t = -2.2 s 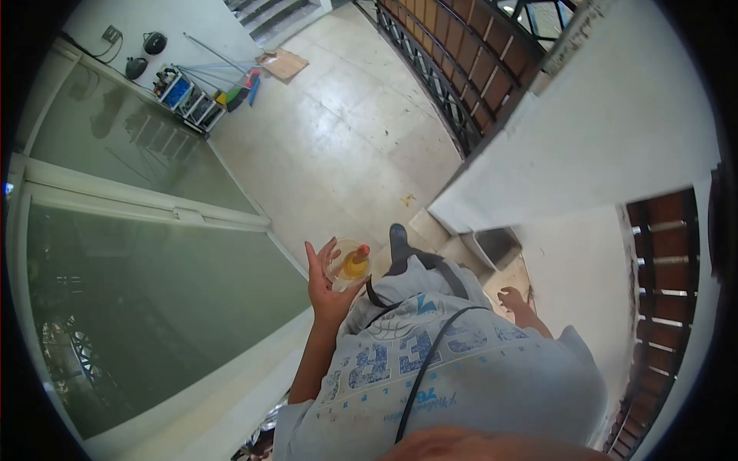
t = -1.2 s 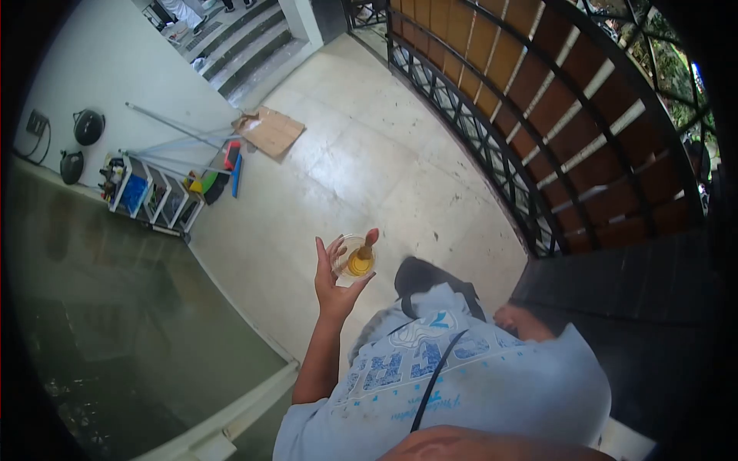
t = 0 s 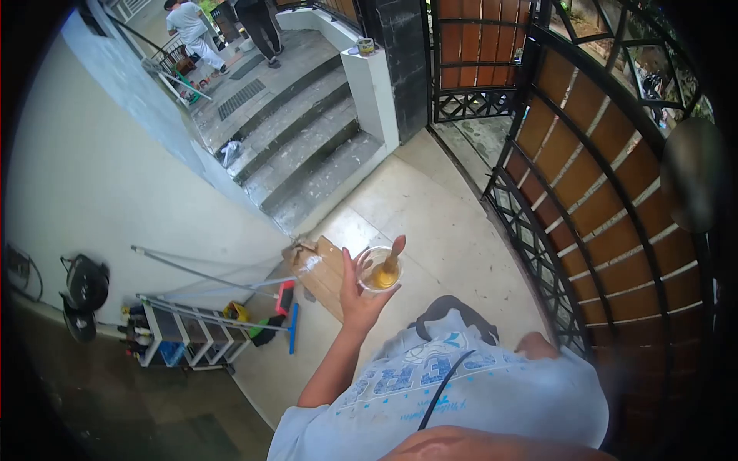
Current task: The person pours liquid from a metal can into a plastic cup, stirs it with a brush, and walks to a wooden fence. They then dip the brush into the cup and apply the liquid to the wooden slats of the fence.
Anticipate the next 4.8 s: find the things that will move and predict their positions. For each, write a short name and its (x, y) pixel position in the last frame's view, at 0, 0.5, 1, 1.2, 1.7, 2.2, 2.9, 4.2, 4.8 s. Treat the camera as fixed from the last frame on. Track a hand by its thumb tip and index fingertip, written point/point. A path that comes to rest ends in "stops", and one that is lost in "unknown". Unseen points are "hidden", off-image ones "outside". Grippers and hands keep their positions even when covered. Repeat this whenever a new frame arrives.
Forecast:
clear plastic cup: (378, 271) (349, 135) (317, 107) (309, 83) (301, 59) (302, 55) (317, 43) (308, 32) (307, 32)
paintbrush with orange-tipped handle: (392, 259) (359, 129) (322, 102) (314, 78) (305, 56) (307, 53) (322, 38) (308, 27) hidden
open metal can with brown label: (366, 47) (366, 47) (366, 47) (366, 47) (366, 45) (367, 47) (333, 30) (310, 21) (309, 19)
left hand: (396, 288)/(343, 249) (362, 147)/(324, 124) (328, 110)/(297, 105) (318, 87)/(292, 81) (307, 62)/(288, 57) (309, 58)/(289, 53) (323, 45)/(305, 40) (316, 33)/(297, 28) (316, 30)/(298, 27)
right hand: (518, 353)/(516, 348) (486, 251)/(490, 248) (385, 80)/(393, 73) (366, 57)/(379, 50) (354, 48)/(372, 37) (356, 48)/(372, 40) (331, 32)/(330, 15) (312, 20)/(301, 23) (312, 23)/(301, 20)

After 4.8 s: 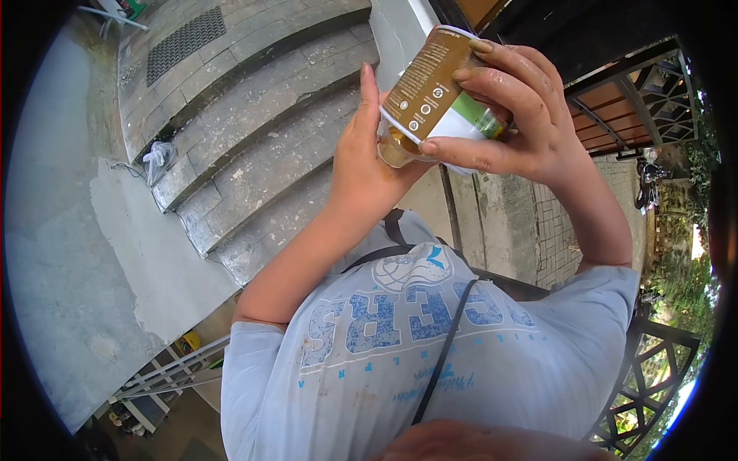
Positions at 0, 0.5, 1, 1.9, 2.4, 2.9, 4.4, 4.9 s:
clear plastic cup: (400, 143) (418, 130) (451, 111) (466, 113) (420, 123) (399, 136) (536, 351) (548, 396)
paintbrush with orange-tipped handle: hidden hidden hidden (468, 96) (419, 106) (403, 118) (545, 360) (551, 402)
open metal can with brown label: (447, 98) (463, 76) (495, 68) (505, 99) (466, 112) (471, 115) (471, 115) hidden
left hand: (439, 160)/(364, 65) (449, 151)/(372, 56) (470, 140)/(406, 41) (475, 133)/(436, 78) (433, 143)/(388, 96) (410, 159)/(369, 101) (524, 350)/(562, 338) (540, 395)/(563, 395)
right hand: (452, 138)/(428, 133) (459, 125)/(474, 72) (498, 95)/(487, 104) (493, 117)/(522, 89) (452, 128)/(485, 107) (448, 140)/(500, 123) (536, 362)/(546, 365) (546, 403)/(550, 407)

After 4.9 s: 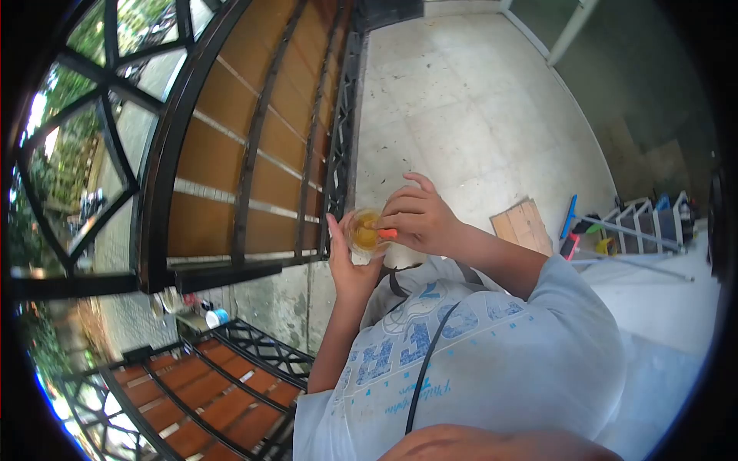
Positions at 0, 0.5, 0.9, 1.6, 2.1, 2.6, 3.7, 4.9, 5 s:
clear plastic cup: (368, 232) (413, 141) (484, 74) outside outside outside outside outside outside
paintbrush with orange-tipped handle: (376, 235) (422, 146) (494, 69) outside outside outside outside outside outside
left hand: (386, 244)/(327, 211) (419, 159)/(391, 107) (482, 91)/(479, 46) (485, 1)/outside outside outside outside outside outside
right hand: (387, 238)/(381, 227) (428, 156)/(429, 149) (498, 73)/(498, 68) outside outside outside outside outside outside

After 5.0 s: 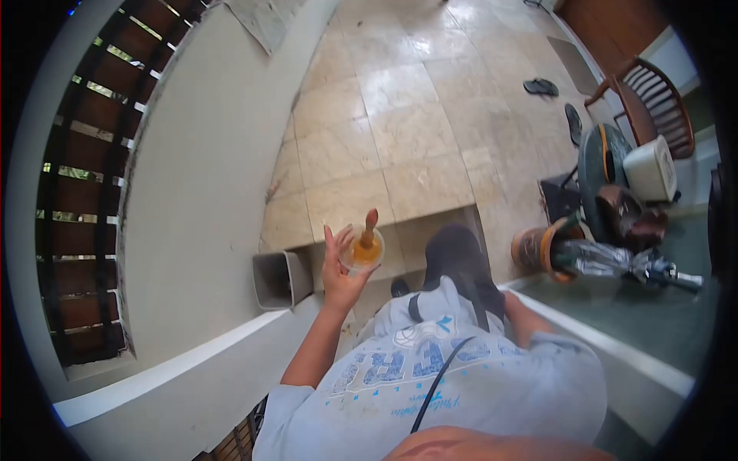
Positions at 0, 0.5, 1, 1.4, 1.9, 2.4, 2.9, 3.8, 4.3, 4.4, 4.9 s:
clear plastic cup: (362, 249) (377, 136) (316, 41) outside outside outside outside outside outside outside outside
paintbrush with orange-tipped handle: (368, 233) (384, 114) (325, 29) outside outside hidden hidden hidden hidden hidden hidden
left hand: (378, 267)/(325, 225) (405, 165)/(315, 101) (346, 57)/(270, 33) outside outside unknown
right hand: (487, 296)/(490, 270) (541, 240)/(525, 212) (463, 162)/(461, 128) outside unknown

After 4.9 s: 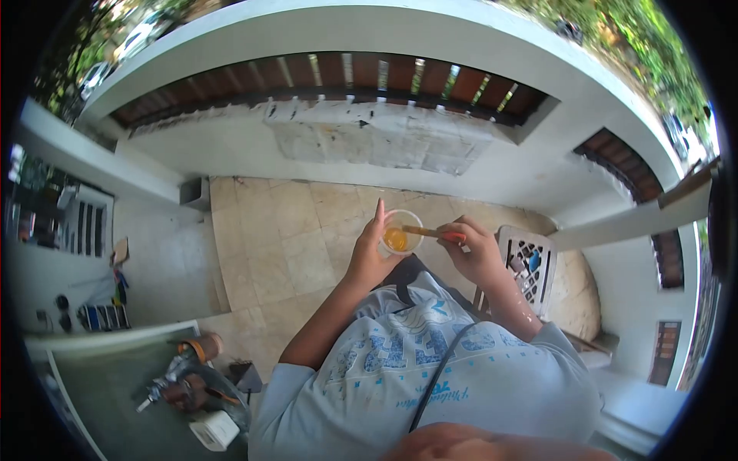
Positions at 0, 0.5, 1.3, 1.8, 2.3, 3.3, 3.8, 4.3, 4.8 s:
clear plastic cup: (400, 233) (370, 250) (371, 246) (407, 212) (425, 132) (444, 206) stops
paintbrush with orange-tipped handle: (432, 233) (403, 248) (405, 252) (455, 209) (468, 97) (449, 85) (441, 99) (449, 87) (449, 103)
left hand: (409, 253)/(381, 197) (385, 265)/(337, 220) (386, 263)/(338, 221) (415, 230)/(380, 179) (434, 149)/(402, 116) (448, 214)/(435, 197) (449, 214)/(433, 197) stops
right hand: (443, 243)/(442, 231) (413, 256)/(410, 244) (416, 261)/(413, 251) (464, 219)/(466, 206) (474, 105)/(473, 95) (452, 98)/(446, 95) (447, 109)/(444, 103) (456, 97)/(453, 91) (456, 108)/(452, 102)

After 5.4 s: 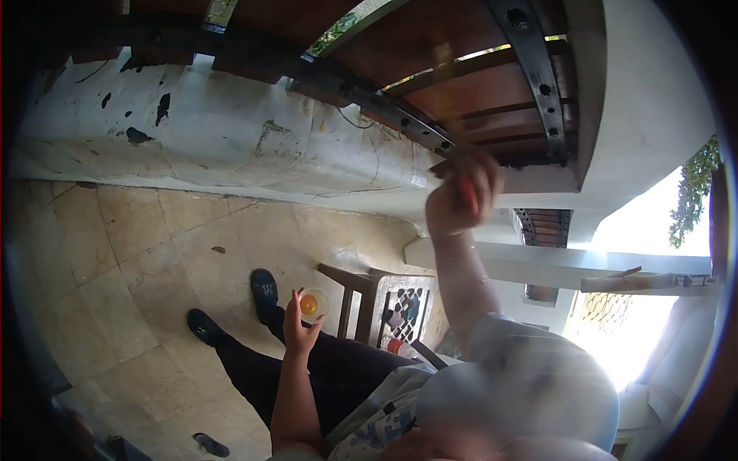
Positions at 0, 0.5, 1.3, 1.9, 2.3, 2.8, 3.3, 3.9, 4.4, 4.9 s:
clear plastic cup: (311, 304) (309, 310) (279, 354) (269, 371) (265, 369) (271, 361) (283, 352) (293, 353) (247, 459) hidden
paintbrush with orange-tipped handle: (454, 127) (448, 126) (442, 56) (338, 90) (358, 101) (407, 135) (405, 128) (415, 123) (370, 340) hidden
left hand: (321, 316)/(295, 289) (319, 320)/(292, 293) (290, 363)/(256, 336) (279, 381)/(247, 352) (277, 380)/(244, 352) (282, 373)/(250, 344) (294, 363)/(262, 334) (301, 363)/(264, 338) (269, 457)/outside unknown
right hand: (446, 162)/(459, 155) (445, 168)/(453, 156) (416, 74)/(425, 50) (332, 108)/(338, 82) (374, 139)/(382, 125) (419, 162)/(423, 148) (402, 155)/(410, 146) (416, 157)/(430, 140) (398, 337)/(380, 325) outside

